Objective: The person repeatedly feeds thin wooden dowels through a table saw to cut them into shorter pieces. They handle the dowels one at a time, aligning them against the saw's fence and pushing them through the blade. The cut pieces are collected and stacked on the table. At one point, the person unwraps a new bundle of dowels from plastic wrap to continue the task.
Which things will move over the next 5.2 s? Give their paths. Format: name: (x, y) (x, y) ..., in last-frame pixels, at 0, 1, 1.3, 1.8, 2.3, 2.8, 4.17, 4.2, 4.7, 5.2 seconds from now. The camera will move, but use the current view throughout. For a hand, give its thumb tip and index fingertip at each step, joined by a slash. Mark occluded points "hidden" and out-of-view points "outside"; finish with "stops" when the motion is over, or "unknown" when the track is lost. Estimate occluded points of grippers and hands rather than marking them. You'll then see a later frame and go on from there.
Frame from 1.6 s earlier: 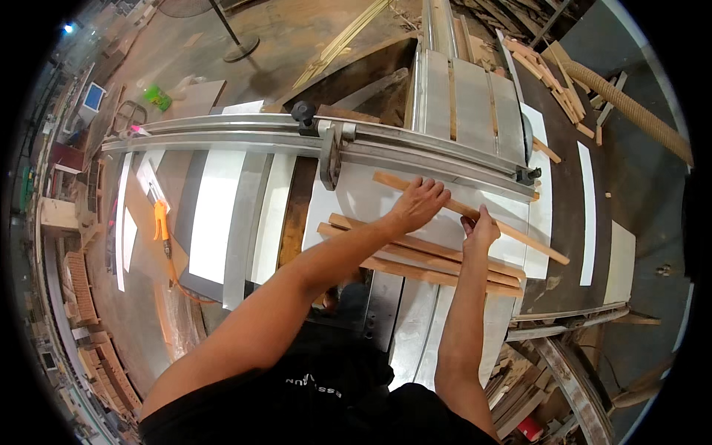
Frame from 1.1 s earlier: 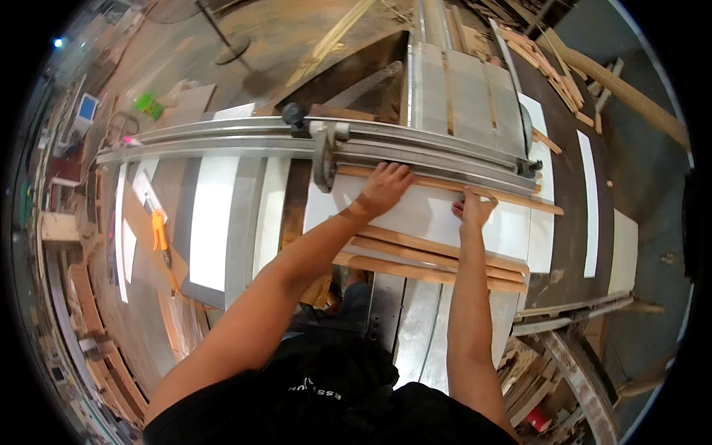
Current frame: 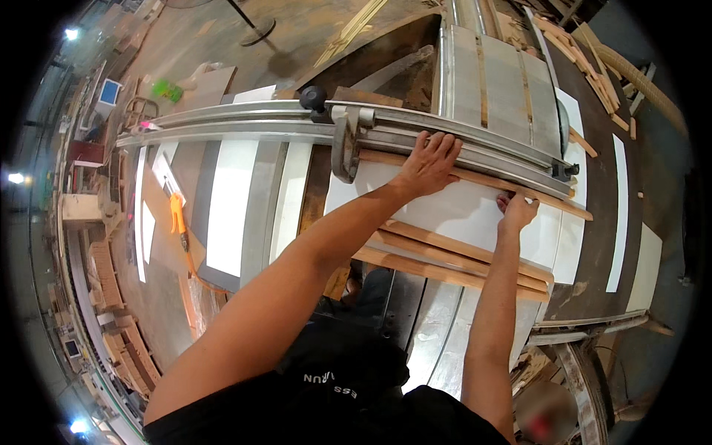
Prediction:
long wooden dowel: (481, 179) (489, 174) (491, 175) (490, 173) (489, 171) (489, 170) (478, 164) (478, 163) (473, 162) (471, 164)
sliding saw table with metal fence: (462, 211) (500, 216) (499, 217) (494, 214) (490, 213) (486, 211) (477, 199) (477, 199) (469, 196) (466, 197)
left hand: (458, 182)/(459, 142) (456, 173)/(456, 134) (453, 172)/(453, 134) (453, 171)/(452, 133) stops
right hand: (519, 187)/(532, 195) (517, 179)/(525, 188) (516, 176)/(524, 186) (516, 174)/(525, 183) (518, 173)/(514, 180) (517, 172)/(521, 180) (511, 168)/(522, 178) (511, 168)/(521, 177) (507, 165)/(511, 172) (512, 169)/(517, 178)

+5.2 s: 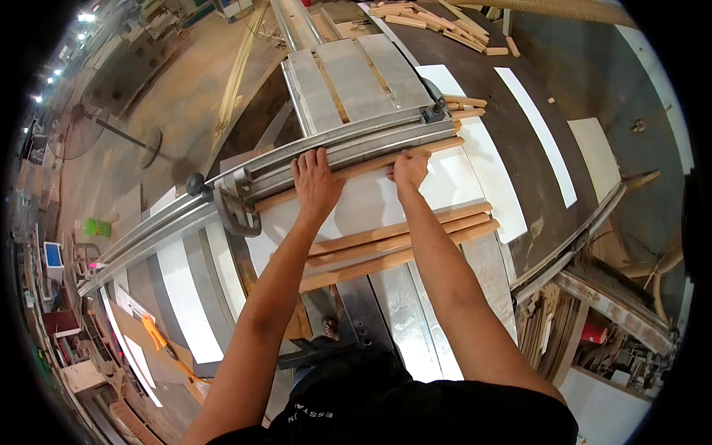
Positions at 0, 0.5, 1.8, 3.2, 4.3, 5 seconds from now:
long wooden dowel: (360, 169) (380, 265) (443, 423) (443, 431) (472, 433) (475, 427)
bunch of wooden dowels: (382, 246) (375, 238) (442, 399) (440, 407) (471, 425) (473, 423)
sliding saw table with metal fence: (370, 200) (469, 346) stops
left hand: (343, 180)/(325, 151) (371, 279)/(361, 234) (412, 416)/(431, 400) (391, 419)/(399, 399) (461, 412)/(477, 401) (455, 405)/(478, 397)
right hand: (402, 152)/(413, 156) (438, 236)/(446, 234) (401, 418)/(400, 410) (384, 442)/(392, 443) outside/(414, 440) outside/(415, 435)

